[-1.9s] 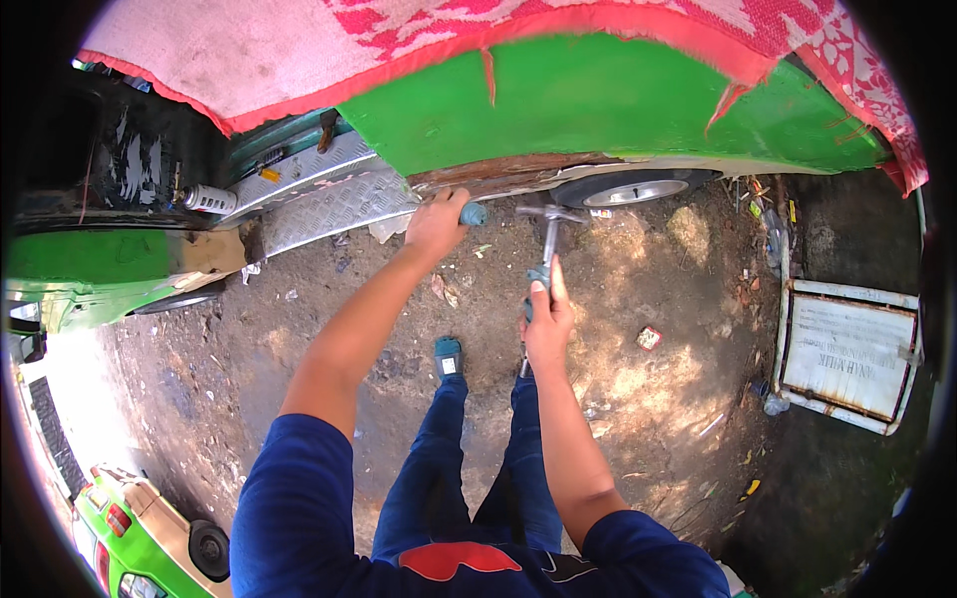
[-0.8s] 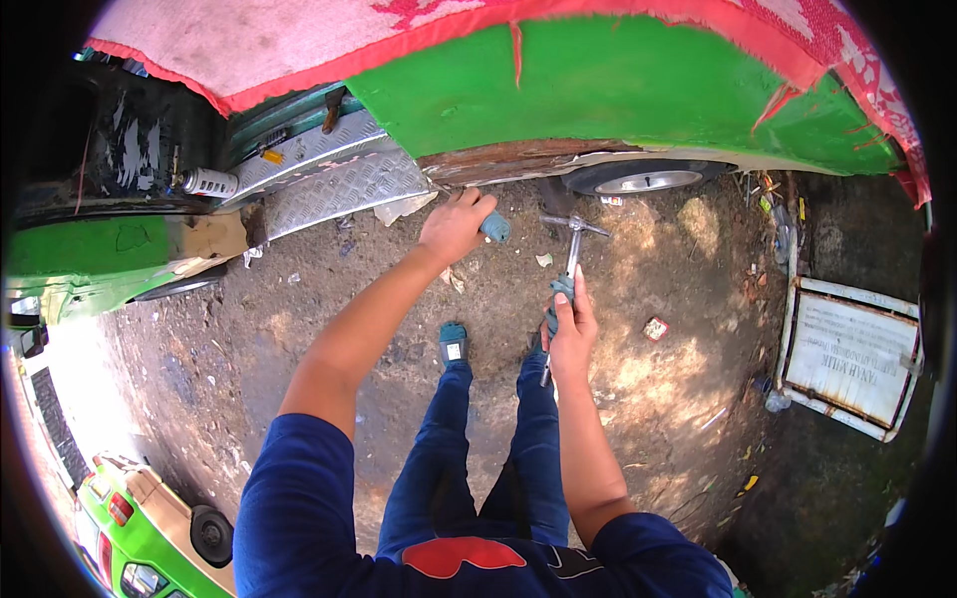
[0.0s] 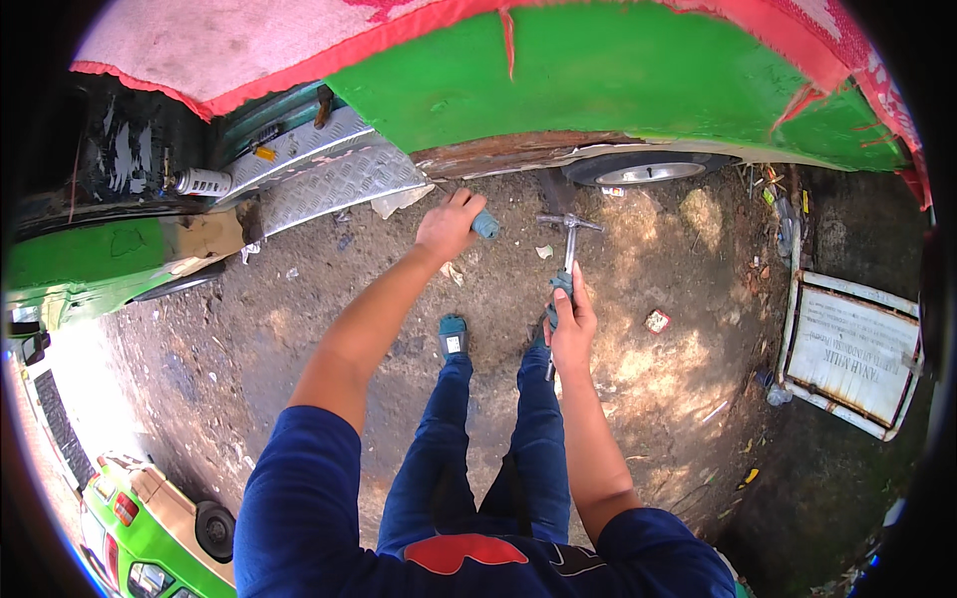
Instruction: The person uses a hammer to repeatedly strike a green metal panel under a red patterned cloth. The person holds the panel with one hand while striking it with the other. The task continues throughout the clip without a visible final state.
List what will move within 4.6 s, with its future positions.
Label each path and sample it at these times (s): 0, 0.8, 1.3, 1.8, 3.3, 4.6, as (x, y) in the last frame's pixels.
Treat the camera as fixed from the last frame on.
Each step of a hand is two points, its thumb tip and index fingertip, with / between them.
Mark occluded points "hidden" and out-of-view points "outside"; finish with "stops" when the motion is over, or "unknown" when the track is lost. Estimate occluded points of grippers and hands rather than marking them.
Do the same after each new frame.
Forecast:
metal hammer with cloth-wrapped handle: (568, 263) (528, 264) (547, 259) (530, 268) (551, 246) (543, 277)
right hand: (558, 291)/(572, 265) (525, 293)/(540, 264) (533, 285)/(548, 259) (518, 295)/(535, 269) (539, 276)/(556, 249) (534, 304)/(549, 277)

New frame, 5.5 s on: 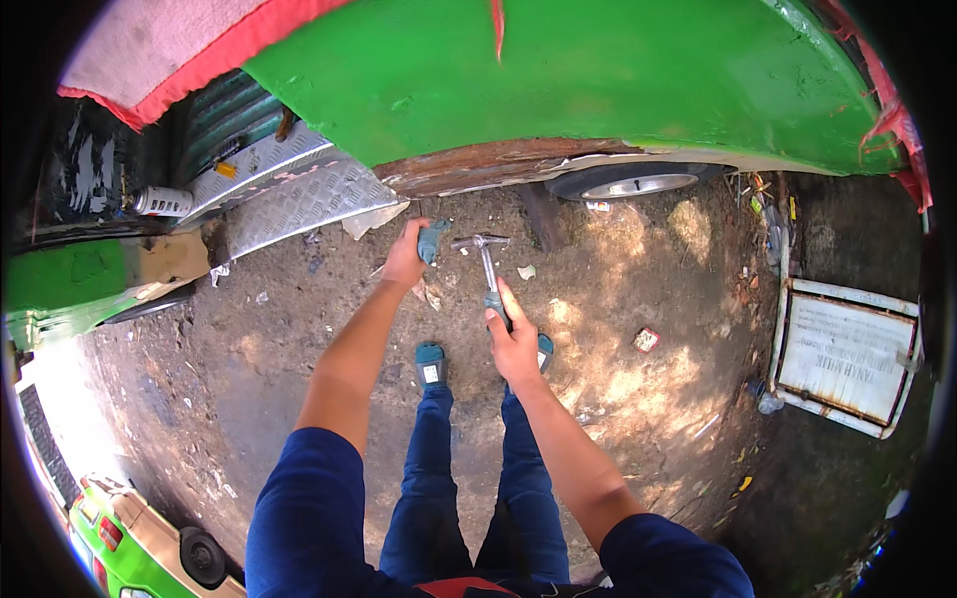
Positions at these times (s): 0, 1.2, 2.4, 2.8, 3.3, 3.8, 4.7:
metal hammer with cloth-wrapped handle: (492, 281) (482, 278) (459, 270) (494, 288) (617, 340) (756, 382) (789, 403)
chisel wrapped in blue cloth: (429, 241) (427, 244) (406, 250) (418, 257) (449, 285) (617, 291) (754, 285)
left hand: (427, 247)/(425, 222) (425, 250)/(425, 224) (402, 257)/(405, 232) (417, 266)/(417, 236) (462, 287)/(451, 266) (626, 297)/(634, 266) (755, 300)/(772, 272)
right hand: (486, 310)/(500, 279) (478, 311)/(489, 278) (460, 299)/(466, 267) (494, 324)/(502, 291) (611, 372)/(627, 338) (738, 415)/(758, 383) (771, 433)/(776, 415)

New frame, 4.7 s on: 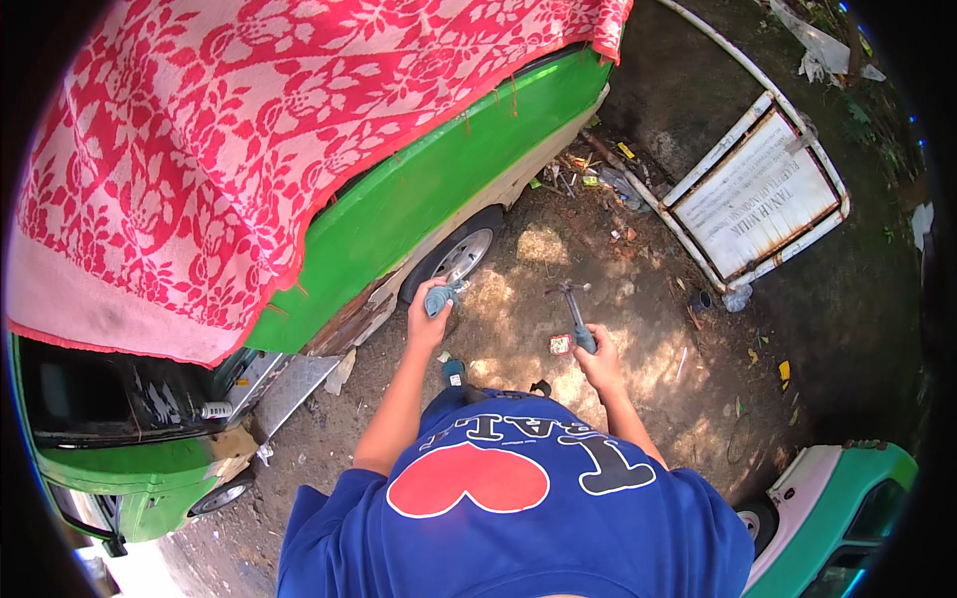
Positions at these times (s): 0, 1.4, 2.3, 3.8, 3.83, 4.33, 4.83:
metal hammer with cloth-wrapped handle: (577, 318) (554, 247) (494, 262) (496, 254) (496, 254) (441, 234) (431, 228)
chisel wrapped in blue cloth: (437, 299) (446, 275) (422, 267) (423, 271) (423, 269) (411, 249) (407, 247)
left hand: (450, 302)/(443, 284) (453, 274)/(443, 260) (427, 264)/(418, 251) (426, 272)/(419, 255) (427, 270)/(420, 255) (421, 250)/(408, 238) (418, 247)/(407, 237)
right hand: (573, 347)/(578, 332) (568, 270)/(564, 257) (509, 283)/(508, 264) (508, 273)/(504, 253) (508, 273)/(503, 253) (460, 253)/(448, 231) (448, 242)/(434, 222)

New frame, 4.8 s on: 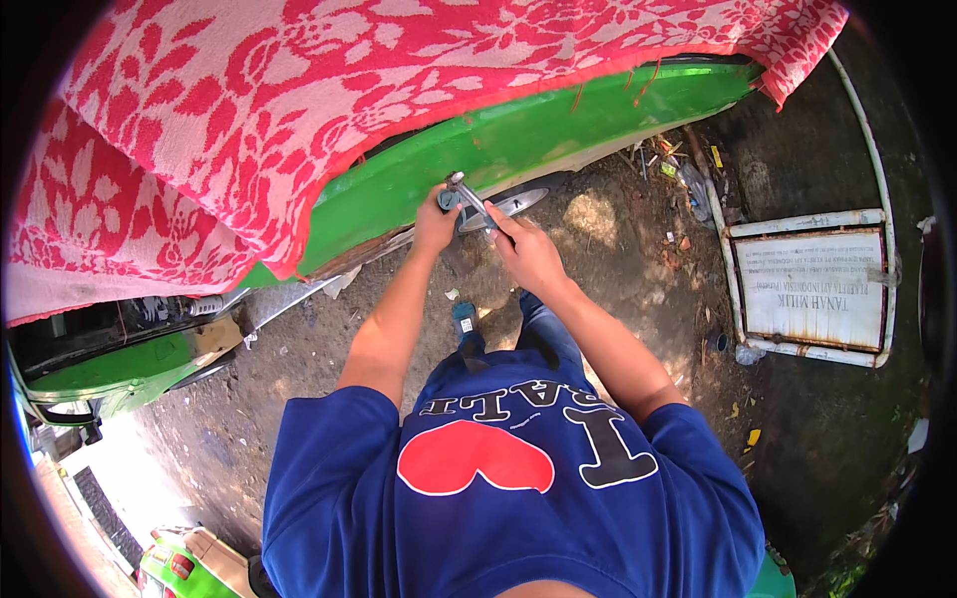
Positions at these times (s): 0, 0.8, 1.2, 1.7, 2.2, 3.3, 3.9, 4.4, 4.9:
metal hammer with cloth-wrapped handle: (481, 209) (536, 234) (541, 245) (533, 246) (498, 261) (506, 266) (524, 262) (515, 256) (501, 279)
chisel wrapped in blue cloth: (447, 199) (447, 245) (452, 232) (463, 239) (452, 235) (451, 239) (469, 232) (466, 228) (464, 223)
left hand: (460, 204)/(450, 187) (459, 243)/(452, 227) (464, 231)/(457, 215) (465, 241)/(466, 220) (462, 231)/(458, 216) (463, 236)/(458, 218) (474, 232)/(472, 213) (473, 227)/(470, 211) (475, 223)/(469, 207)
right hand: (497, 234)/(488, 202) (542, 261)/(544, 231) (548, 271)/(549, 242) (541, 273)/(542, 244) (512, 286)/(505, 255) (516, 289)/(511, 259) (532, 287)/(530, 258) (528, 283)/(522, 254) (516, 296)/(506, 267)

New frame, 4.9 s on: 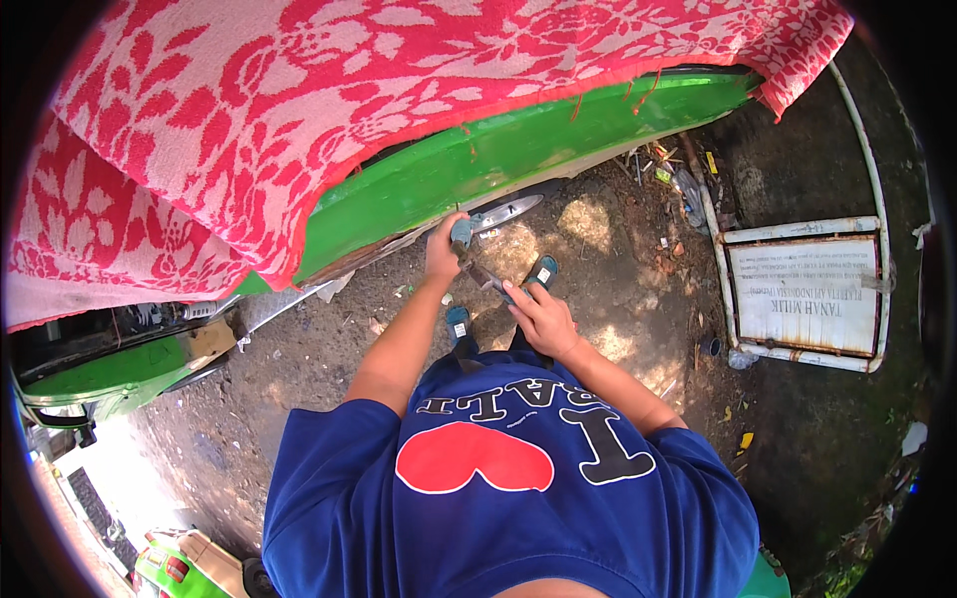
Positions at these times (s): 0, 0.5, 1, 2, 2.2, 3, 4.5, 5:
metal hammer with cloth-wrapped handle: (498, 290) (509, 275) (530, 273) (528, 277) (530, 274) (511, 271) (533, 273) (515, 255)
chisel wrapped in blue cloth: (461, 232) (457, 244) (471, 236) (465, 242) (464, 240) (467, 237) (471, 248) (448, 208)
left hand: (472, 232)/(466, 216) (467, 242)/(463, 225) (477, 235)/(472, 220) (474, 239)/(470, 223) (474, 238)/(469, 222) (472, 236)/(472, 219) (469, 249)/(473, 229) (460, 213)/(449, 198)
right hand: (512, 306)/(503, 278) (523, 303)/(518, 274) (540, 300)/(539, 271) (536, 301)/(539, 272) (532, 304)/(542, 279) (514, 292)/(519, 278) (536, 295)/(541, 286) (516, 277)/(523, 265)

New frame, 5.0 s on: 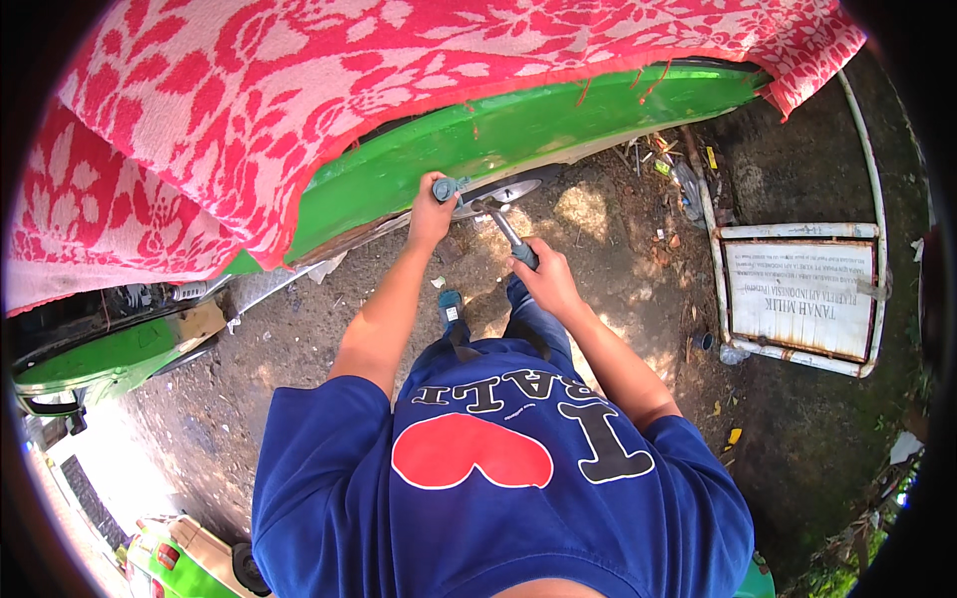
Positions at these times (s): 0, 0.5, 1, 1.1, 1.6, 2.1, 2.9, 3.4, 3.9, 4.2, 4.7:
metal hammer with cloth-wrapped handle: (511, 238) (498, 223) (528, 245) (528, 247) (548, 246) (555, 237) (559, 212) (572, 228) (571, 231) (570, 236) (570, 242)
chisel wrapped in blue cloth: (444, 188) (447, 210) (460, 228) (465, 225) (493, 202) (499, 199) (485, 197) (511, 203) (501, 201) (490, 216) (491, 216)
left hand: (456, 193)/(445, 178) (456, 216)/(451, 197) (459, 231)/(463, 209) (461, 230)/(466, 208) (482, 213)/(485, 192) (495, 210)/(489, 190) (478, 210)/(471, 189) (498, 212)/(501, 190) (488, 214)/(488, 192) (481, 225)/(486, 203) (483, 223)/(489, 199)
right hand: (512, 261)/(520, 249) (501, 240)/(510, 232) (526, 263)/(534, 261) (528, 265)/(536, 262) (545, 263)/(552, 259) (554, 255)/(558, 251) (558, 215)/(544, 222) (572, 230)/(559, 236) (571, 235)/(558, 239) (571, 238)/(558, 242) (570, 244)/(559, 248)

